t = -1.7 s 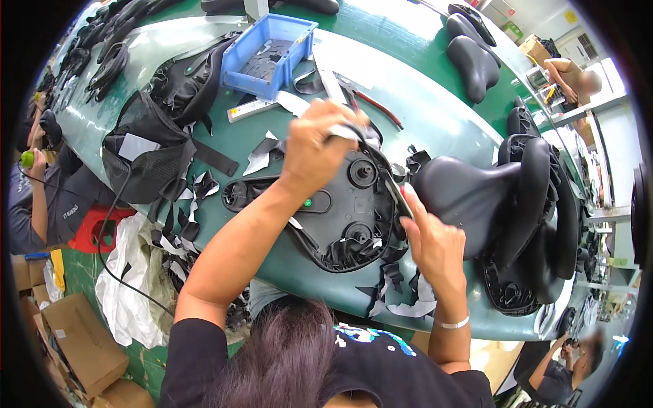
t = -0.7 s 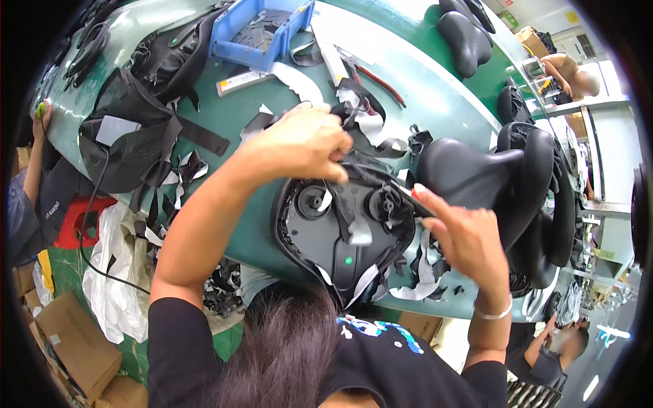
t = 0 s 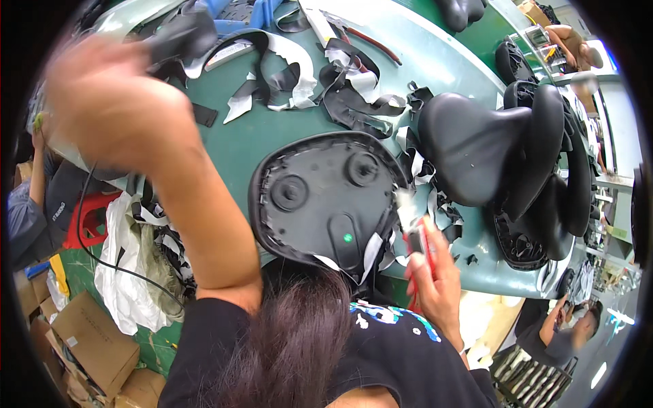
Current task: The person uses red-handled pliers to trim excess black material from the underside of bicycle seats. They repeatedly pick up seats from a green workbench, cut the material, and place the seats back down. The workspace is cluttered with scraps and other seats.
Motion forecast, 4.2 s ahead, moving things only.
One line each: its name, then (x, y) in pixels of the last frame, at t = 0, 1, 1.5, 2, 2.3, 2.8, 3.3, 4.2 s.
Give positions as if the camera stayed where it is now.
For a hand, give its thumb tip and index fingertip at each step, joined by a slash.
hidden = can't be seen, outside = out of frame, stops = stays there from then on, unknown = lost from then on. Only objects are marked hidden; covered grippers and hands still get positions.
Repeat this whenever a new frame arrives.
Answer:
red-handled cutting tool: (416, 241) (403, 255) (511, 14) (458, 1) (549, 113) (425, 177) (402, 220) (447, 169)
black bicycle seat: (324, 204) (318, 188) (336, 2) outside outside hidden hidden hidden
black bicycle seat: (461, 12) (461, 12) (461, 12) outside outside (333, 164) (327, 179) (332, 197)
black and white trim strip: (194, 46) (242, 78) hidden hidden hidden hidden hidden hidden
left hand: (142, 38)/(147, 37) (353, 180)/(347, 192) outside/(295, 14) (393, 15)/outside outside (363, 76)/(354, 77) (314, 89)/(306, 101) (380, 168)/(358, 162)
right hand: (410, 254)/(428, 215) (412, 268)/(416, 234) (481, 15)/(486, 19) outside (514, 99)/(513, 90) (429, 197)/(430, 163) (398, 244)/(414, 206) (430, 191)/(448, 148)

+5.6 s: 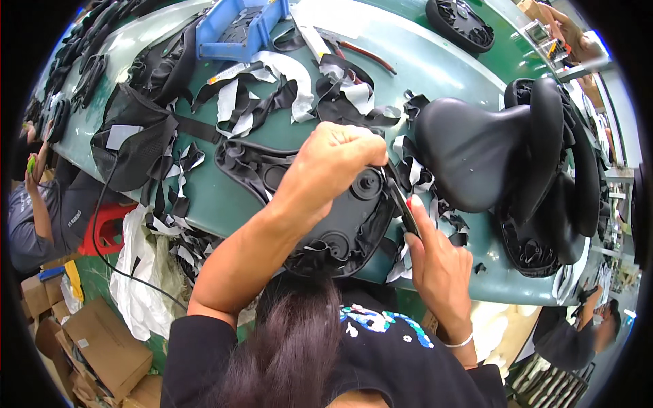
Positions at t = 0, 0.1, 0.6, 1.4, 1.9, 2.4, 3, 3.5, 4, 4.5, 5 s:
red-handled cutting tool: (405, 209) (403, 212) (400, 171) (410, 209) (418, 229) (411, 199) (412, 178) (376, 153) outside outside outside
black bicycle seat: (324, 209) (330, 207) (324, 175) (328, 217) (341, 218) (327, 218) (317, 197) (312, 195) outside outside outside
black and white trim strip: (386, 166) (378, 148) (357, 104) (306, 162) (342, 140) (315, 179) (269, 155) (210, 209) hidden hidden hidden
left hand: (377, 143)/(369, 166) (347, 117)/(336, 144) (346, 117)/(329, 122) (232, 124)/(251, 128) (239, 22)/(260, 69) (316, 186)/(288, 166) (286, 158)/(271, 168) (208, 174)/(198, 160) (406, 133)/(396, 124) (384, 126)/(391, 139) (376, 124)/(382, 137)
right hand: (408, 243)/(416, 200) (404, 245)/(415, 202) (411, 202)/(409, 165) (428, 236)/(420, 198) (423, 260)/(430, 219) (405, 223)/(418, 180) (397, 205)/(414, 159) (356, 175)/(379, 150) outside outside outside

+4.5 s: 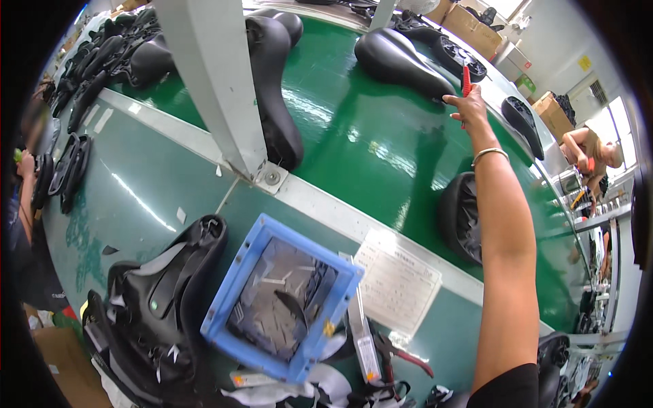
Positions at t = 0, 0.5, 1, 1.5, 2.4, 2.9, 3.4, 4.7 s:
red-handled cutting tool: (466, 82) (493, 123) outside outside outside outside outside outside
black bicycle seat: (461, 216) (461, 216) (516, 374) outside outside outside outside outside
black bicycle seat: (401, 63) (449, 111) (542, 326) (477, 343) stops
black and white trim strip: hidden hidden hidden hidden hidden outside outside (388, 403)
left hand: outside outside outside/(422, 405) outside outside outside outside outside
right hand: (443, 94)/(464, 88) (485, 150)/(499, 130) outside outside outside outside outside outside

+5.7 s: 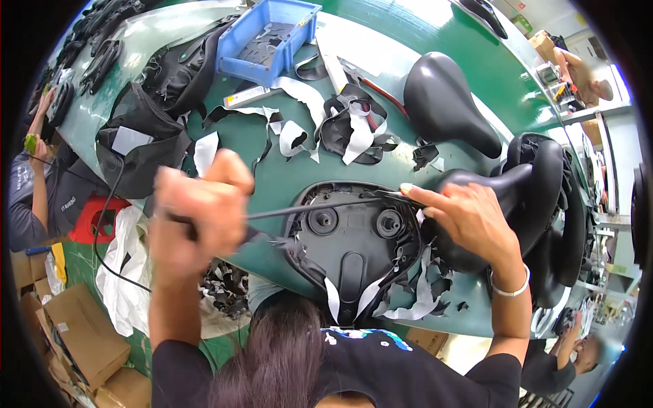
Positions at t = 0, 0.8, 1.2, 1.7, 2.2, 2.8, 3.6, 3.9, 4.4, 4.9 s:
red-handled cutting tool: (413, 198) (426, 275) (433, 265) (427, 257) (447, 284) (410, 294) (512, 247) (461, 257) (442, 243) (428, 248)
black bicycle seat: (352, 243) (370, 249) (365, 271) (345, 239) (344, 244) (332, 243) (458, 4) stops
black bicycle seat: (445, 102) (445, 102) (445, 102) (445, 102) (445, 102) (445, 102) (445, 102) (447, 102) (350, 211) (334, 222)
black and white trim strip: (255, 226) (403, 153) (307, 191) (294, 170) (325, 158) (325, 158) hidden hidden hidden hidden
left hand: (188, 173)/(213, 239) (410, 81)/(408, 98) (292, 111)/(285, 107) (361, 239)/(361, 224) (352, 287)/(372, 269) (375, 260)/(371, 251) (389, 196)/(383, 195) (437, 81)/(421, 80) (364, 287)/(355, 294) (348, 167)/(346, 164)
right hand: (430, 212)/(408, 187) (425, 301)/(435, 269) (405, 284)/(440, 247) (418, 266)/(434, 233) (432, 301)/(446, 275) (423, 314)/(413, 285) (490, 241)/(500, 235) (438, 258)/(449, 250) (436, 249)/(444, 231) (425, 264)/(432, 236)

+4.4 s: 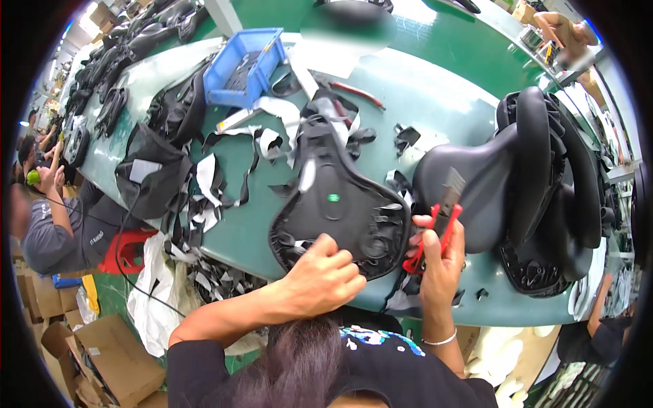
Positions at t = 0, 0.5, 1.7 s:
red-handled cutting tool: (438, 224) (420, 230) (383, 212)
black bicycle seat: (337, 204) (324, 218) (311, 250)
left hand: (357, 277)/(344, 282) (321, 160)/(326, 162) (355, 222)/(343, 200)
right hand: (430, 231)/(439, 212) (421, 249)/(420, 216) (377, 235)/(392, 188)

